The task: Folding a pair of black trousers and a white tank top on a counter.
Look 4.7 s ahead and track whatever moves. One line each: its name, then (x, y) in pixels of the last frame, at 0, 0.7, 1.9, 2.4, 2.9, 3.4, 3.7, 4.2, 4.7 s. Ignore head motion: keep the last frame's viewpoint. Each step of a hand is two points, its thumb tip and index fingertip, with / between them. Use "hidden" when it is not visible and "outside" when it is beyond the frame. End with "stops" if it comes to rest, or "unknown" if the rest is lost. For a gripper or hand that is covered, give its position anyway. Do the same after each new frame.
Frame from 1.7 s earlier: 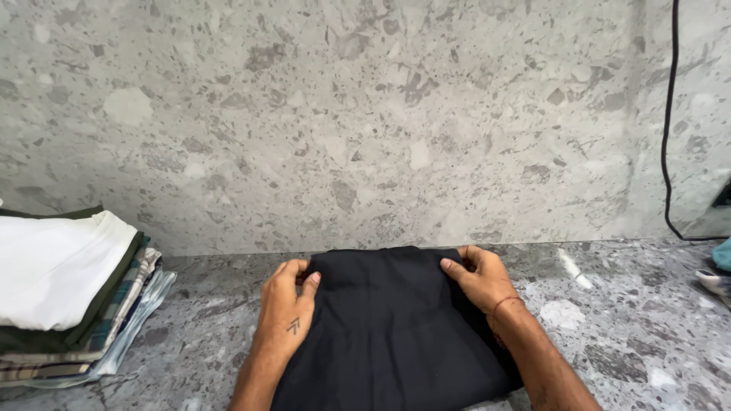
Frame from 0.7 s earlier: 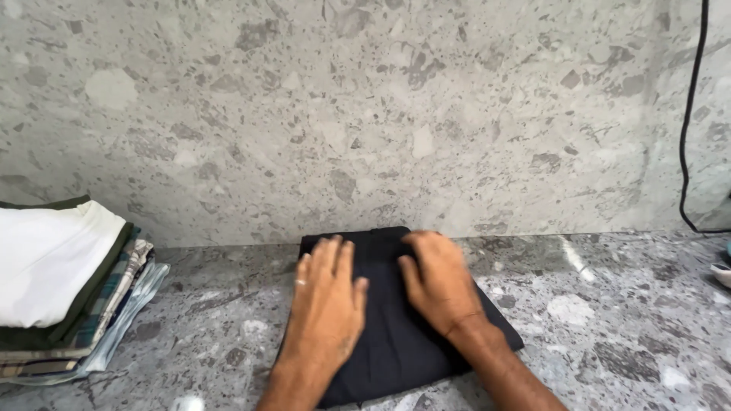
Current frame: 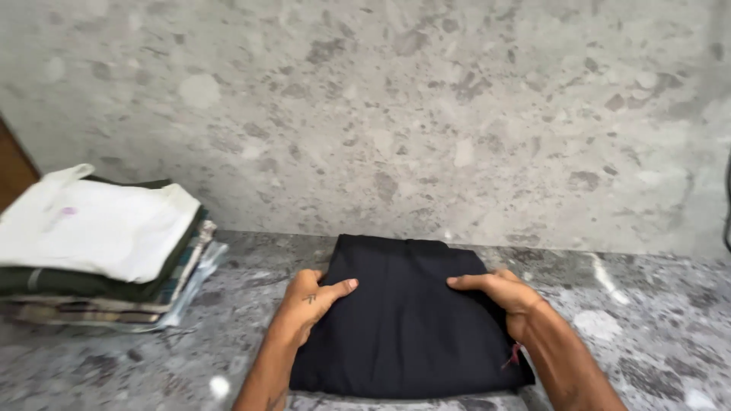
black trousers: (405, 320) (200, 273) (32, 246) (91, 232) stops
left hand: (355, 284)/(342, 289) (16, 264)/(70, 253) outside outside (10, 214)/outside (376, 208)/(377, 193) (602, 264)/(596, 254) outside outside
right hand: (453, 282)/(466, 285) (240, 230)/(232, 219) (87, 190)/(129, 174) (24, 208)/(61, 182) (121, 207)/(139, 188) (424, 212)/(423, 210) (674, 285)/(671, 284) outside outside

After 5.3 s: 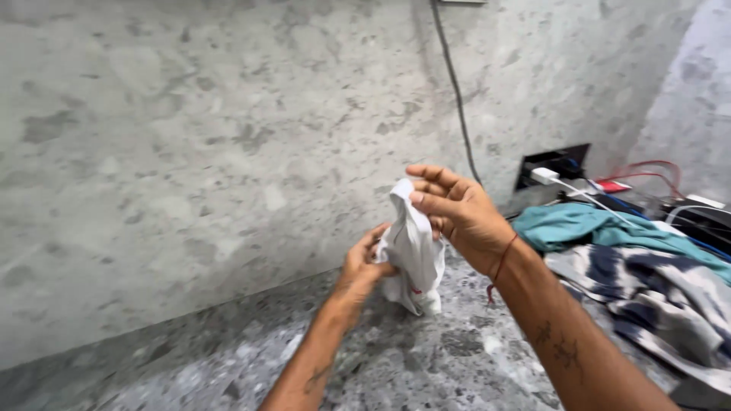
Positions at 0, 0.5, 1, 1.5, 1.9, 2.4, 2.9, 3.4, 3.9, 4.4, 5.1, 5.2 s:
white tank top: (411, 253) (308, 275) (314, 261) (240, 299) (217, 306) (154, 293) (165, 291) (219, 320) (280, 367) (260, 373) (298, 354) (298, 351)
left hand: (396, 266)/(396, 228) (195, 270)/(200, 267) (312, 213)/(296, 175) (199, 79)/(238, 90) (54, 75)/(107, 84) outside outside outside outside/(200, 406) outside (201, 305)/(185, 311) (188, 294)/(179, 310)
right hand: (419, 193)/(412, 169) (373, 187)/(375, 172) (268, 112)/(297, 23) (258, 233)/(271, 163) (306, 242)/(305, 225) (271, 383)/(270, 311) (375, 226)/(368, 218) (385, 229)/(377, 228) (378, 305)/(388, 309) (346, 291)/(368, 294) (380, 276)/(386, 271) (385, 272)/(389, 265)

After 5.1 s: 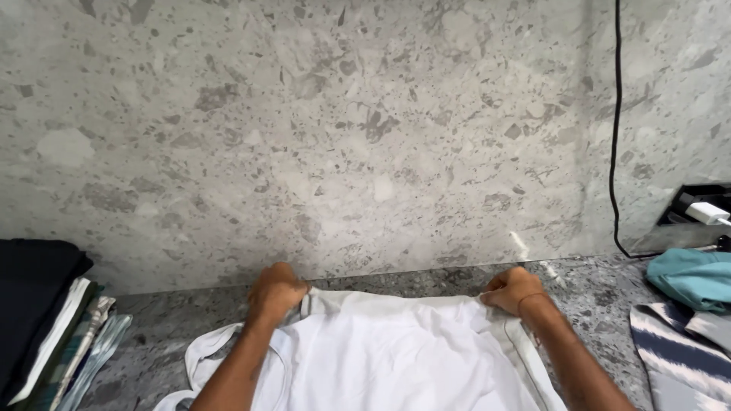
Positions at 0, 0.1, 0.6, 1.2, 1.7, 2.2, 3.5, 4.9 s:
white tank top: (388, 360) (390, 357) (387, 361) (392, 404) outside outside outside (388, 403)
left hand: (307, 287)/(291, 287) (297, 274)/(286, 287) (347, 311)/(320, 276) (340, 398)/(324, 357) outside outside outside (310, 311)/(281, 309)
right hand: (485, 300)/(491, 295) (491, 297)/(496, 290) (464, 295)/(477, 278) (464, 343)/(489, 312) (470, 329)/(500, 309) (469, 335)/(498, 315) (473, 339)/(498, 310) (478, 300)/(501, 301)

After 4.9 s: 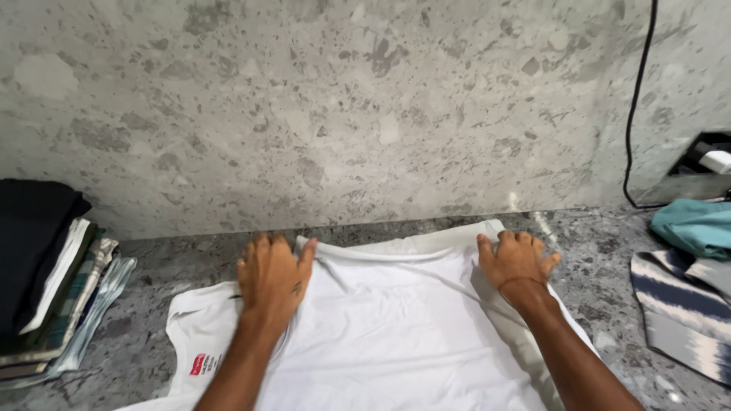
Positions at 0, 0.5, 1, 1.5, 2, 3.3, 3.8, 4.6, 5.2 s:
white tank top: (388, 331) (384, 315) (385, 311) (377, 322) (363, 340) (367, 351) (362, 361) (374, 327) (370, 319)
left hand: (313, 243)/(284, 242) (305, 224)/(304, 232) (312, 262)/(280, 211) (213, 286)/(203, 260) (172, 304)/(169, 302) outside (297, 251)/(275, 274) (273, 229)/(272, 233) (296, 245)/(273, 224)
right hand: (480, 240)/(503, 242) (493, 232)/(502, 234) (501, 230)/(511, 216) (490, 233)/(505, 217) (484, 238)/(501, 223) (455, 258)/(463, 247) (445, 287)/(468, 258) (492, 226)/(504, 230) (483, 215)/(497, 212)

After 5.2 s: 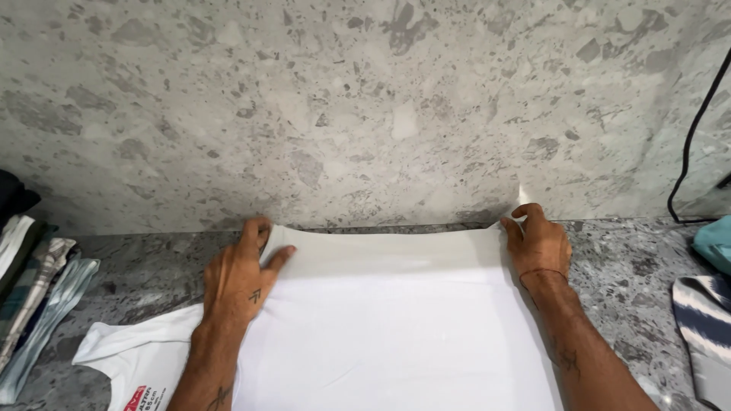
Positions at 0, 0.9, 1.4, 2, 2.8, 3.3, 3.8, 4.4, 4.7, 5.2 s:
white tank top: (371, 337) (369, 355) (369, 355) (375, 349) (366, 360) stops
left hand: (290, 248)/(264, 222) (267, 256)/(257, 235) (323, 276)/(281, 238) (326, 275)/(306, 246) (333, 270)/(316, 244) (338, 281)/(310, 246) (374, 284)/(362, 250) (338, 298)/(309, 253) (312, 287)/(311, 264) (333, 346)/(304, 287)
right hand: (505, 220)/(521, 217) (461, 253)/(481, 226) (473, 248)/(496, 222) (518, 225)/(517, 221) (414, 239)/(418, 229) (434, 266)/(447, 235) (431, 265)/(444, 232) (459, 280)/(475, 244) (449, 277)/(466, 263) (413, 326)/(427, 282)

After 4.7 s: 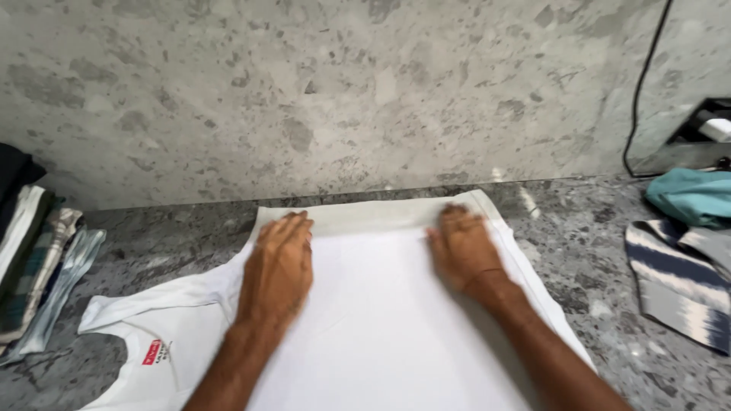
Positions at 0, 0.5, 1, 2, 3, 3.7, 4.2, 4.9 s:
left hand: (309, 238)/(306, 220) (332, 287)/(301, 239) (341, 279)/(314, 235) (370, 315)/(335, 272) (349, 393)/(301, 327) outside/(271, 353) outside/(59, 398) (168, 389)/(60, 386)
right hand: (432, 225)/(448, 214) (402, 267)/(413, 230) (442, 254)/(461, 223) (375, 299)/(389, 260) (420, 356)/(428, 298) (404, 387)/(415, 326) (407, 381)/(414, 320) (410, 379)/(417, 322)

